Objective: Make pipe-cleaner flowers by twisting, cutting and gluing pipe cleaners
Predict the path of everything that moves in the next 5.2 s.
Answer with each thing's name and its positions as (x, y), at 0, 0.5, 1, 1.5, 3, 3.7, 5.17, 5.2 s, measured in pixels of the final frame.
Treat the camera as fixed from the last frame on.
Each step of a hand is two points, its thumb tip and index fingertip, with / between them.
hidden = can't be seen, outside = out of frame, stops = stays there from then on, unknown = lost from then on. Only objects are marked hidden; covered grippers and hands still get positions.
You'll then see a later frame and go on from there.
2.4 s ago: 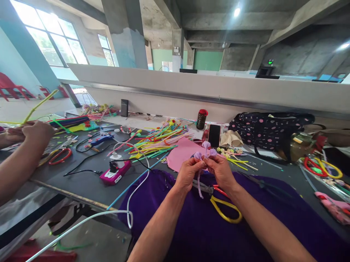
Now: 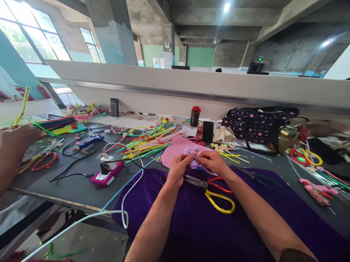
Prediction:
lilac pipe-cleaner flower: (194, 155) (198, 155) (189, 154) (191, 150) (177, 147) (188, 149) stops
left hand: (194, 156)/(195, 156) (195, 157)/(196, 156) (191, 155)/(189, 155) (195, 158)/(194, 157) (181, 149)/(179, 153) (193, 153)/(191, 157) (190, 154)/(188, 153) (190, 154)/(188, 153)
right hand: (197, 160)/(198, 164) (201, 158)/(201, 161) (195, 163)/(193, 162) (195, 159)/(195, 161) (189, 173)/(189, 180) (192, 165)/(194, 167) stops

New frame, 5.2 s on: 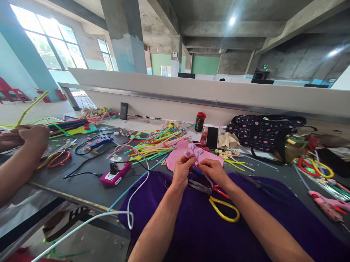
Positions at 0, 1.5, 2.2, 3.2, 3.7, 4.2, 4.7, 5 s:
lilac pipe-cleaner flower: (194, 153) (228, 150) (231, 147) (236, 140) (234, 149) (238, 145) (229, 148) (229, 148)
left hand: (197, 158)/(194, 158) (214, 170)/(214, 174) (216, 171)/(215, 176) stops
right hand: (200, 167)/(200, 170) (235, 155)/(235, 156) (239, 156)/(240, 157) (244, 150)/(246, 149) (238, 159)/(240, 160) (241, 155)/(242, 157) (240, 158)/(242, 161) (235, 158)/(238, 160)

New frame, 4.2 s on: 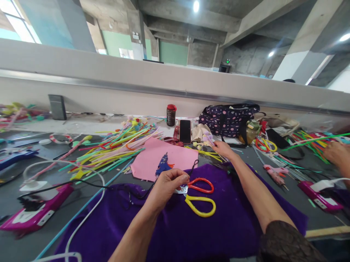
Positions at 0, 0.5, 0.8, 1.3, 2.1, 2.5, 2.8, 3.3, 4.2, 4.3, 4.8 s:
lilac pipe-cleaner flower: (208, 138) (201, 144) (201, 144) (203, 141) (207, 145) stops
left hand: (188, 176)/(188, 180) (189, 177)/(189, 181) (189, 177)/(189, 181) (189, 177)/(189, 181) (189, 177)/(190, 181) (190, 177)/(190, 182) (191, 179)/(191, 184) (192, 179)/(192, 184) (193, 179)/(193, 184) (192, 179)/(193, 184) (195, 182)/(195, 186)
right hand: (213, 147)/(214, 148) (212, 150)/(214, 152) (208, 151)/(211, 152) (210, 146)/(210, 146) (208, 146)/(209, 147) (207, 149)/(208, 150) (210, 153)/(212, 154) (210, 148)/(212, 148) (216, 154)/(216, 155) (219, 153)/(218, 153) (214, 171)/(212, 168)

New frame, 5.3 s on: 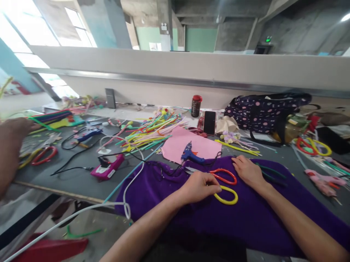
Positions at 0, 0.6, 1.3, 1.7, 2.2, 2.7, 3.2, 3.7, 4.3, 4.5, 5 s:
left hand: (220, 189)/(221, 191) (175, 192)/(178, 183) (174, 194)/(176, 185) (165, 171)/(170, 169) (166, 151)/(167, 152) (176, 153)/(178, 151) (167, 158)/(169, 158) (165, 141)/(169, 144) (177, 156)/(186, 152) (176, 155)/(183, 150) (180, 159)/(184, 157)
right hand: (236, 164)/(233, 159) (230, 163)/(227, 159) (173, 154)/(174, 155) (181, 151)/(181, 152) (183, 150)/(182, 152) (183, 152)/(183, 153) (182, 153)/(183, 155) (174, 159)/(175, 161) (173, 131)/(171, 132) (173, 142)/(171, 144) (183, 143)/(182, 144)

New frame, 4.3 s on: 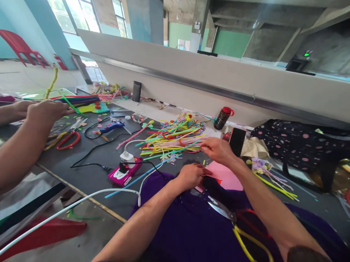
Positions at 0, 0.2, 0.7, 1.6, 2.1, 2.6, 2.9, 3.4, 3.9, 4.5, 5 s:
pink felt sheet: (225, 175) (220, 175) (220, 173) (229, 181) (230, 191) (232, 191) (231, 193) (229, 194) (230, 196) (228, 192) (231, 194)
left hand: (203, 178)/(213, 175) (200, 175)/(209, 172) (206, 183)/(209, 181) (217, 196)/(223, 191) (221, 213)/(230, 203) (222, 210)/(228, 203) (222, 211)/(227, 203) (220, 207)/(223, 201) (220, 205)/(220, 201) (219, 204)/(220, 199) (218, 202)/(219, 199)
right hand: (204, 149)/(200, 149) (195, 156)/(192, 157) (206, 159)/(204, 160) (214, 164)/(217, 164) (219, 173)/(220, 172) (210, 157)/(207, 157) (199, 169)/(196, 166) (194, 155)/(191, 153) (189, 158)/(186, 154) (192, 159)/(190, 159) (187, 155)/(185, 154)

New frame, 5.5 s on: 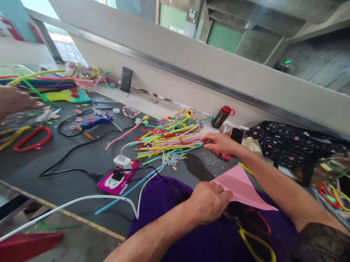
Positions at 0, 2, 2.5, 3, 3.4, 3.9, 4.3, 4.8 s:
pink felt sheet: (241, 188) (214, 172) stops
right hand: (205, 148)/(200, 145) (196, 163)/(194, 163) (183, 153)/(181, 154) (182, 146)/(177, 145) (183, 146)/(180, 146) (182, 143)/(177, 142) (180, 145)/(175, 145) (179, 165)/(179, 165)

